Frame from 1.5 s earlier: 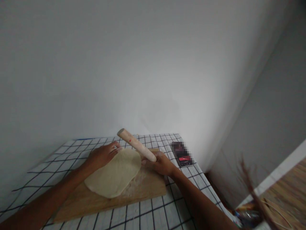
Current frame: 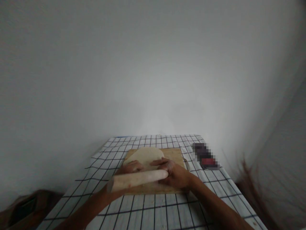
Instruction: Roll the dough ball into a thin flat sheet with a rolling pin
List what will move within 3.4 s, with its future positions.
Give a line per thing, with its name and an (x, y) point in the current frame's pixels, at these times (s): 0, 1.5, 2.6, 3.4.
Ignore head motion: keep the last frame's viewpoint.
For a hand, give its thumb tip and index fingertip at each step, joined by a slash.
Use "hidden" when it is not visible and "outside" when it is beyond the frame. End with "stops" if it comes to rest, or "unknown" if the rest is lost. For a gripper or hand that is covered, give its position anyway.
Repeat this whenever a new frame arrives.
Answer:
wooden rolling pin: (140, 179) (161, 144) (161, 159) (161, 154)
flat dough sheet: (145, 161) (145, 168) (146, 171) (146, 171)
left hand: (143, 171)/(142, 175) (136, 187)/(146, 180) (156, 153)/(159, 149) (156, 147)/(157, 142)
right hand: (157, 184)/(157, 182) (168, 157)/(171, 159) (173, 160)/(170, 154) (173, 154)/(172, 148)

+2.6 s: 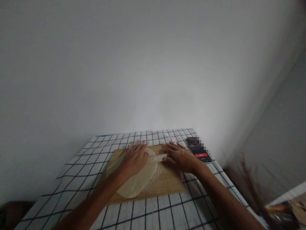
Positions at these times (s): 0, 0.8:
wooden rolling pin: (152, 159) (152, 152)
left hand: (146, 153)/(150, 148) (146, 145)/(147, 140)
right hand: (166, 160)/(162, 153) (165, 152)/(164, 145)

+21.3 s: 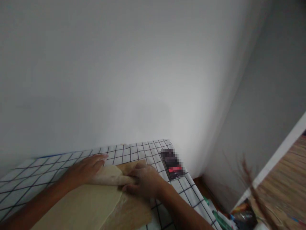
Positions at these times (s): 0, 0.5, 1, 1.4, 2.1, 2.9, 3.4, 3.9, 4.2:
wooden rolling pin: (109, 180) (101, 202) (101, 199) (112, 184) (118, 174) (108, 211) (110, 191) (118, 214) (119, 212)
left hand: (101, 160)/(107, 159) outside/(72, 209) outside/(74, 206) (102, 173)/(110, 164) (110, 162)/(116, 156) outside (102, 184)/(111, 172) outside/(110, 214) outside/(111, 210)
right hand: (125, 190)/(130, 177) (124, 201)/(124, 189) (123, 197)/(125, 188) (125, 190)/(128, 187) (131, 179)/(133, 173) (131, 207)/(129, 199) (127, 198)/(127, 190) (140, 221)/(142, 195) (135, 217)/(141, 198)

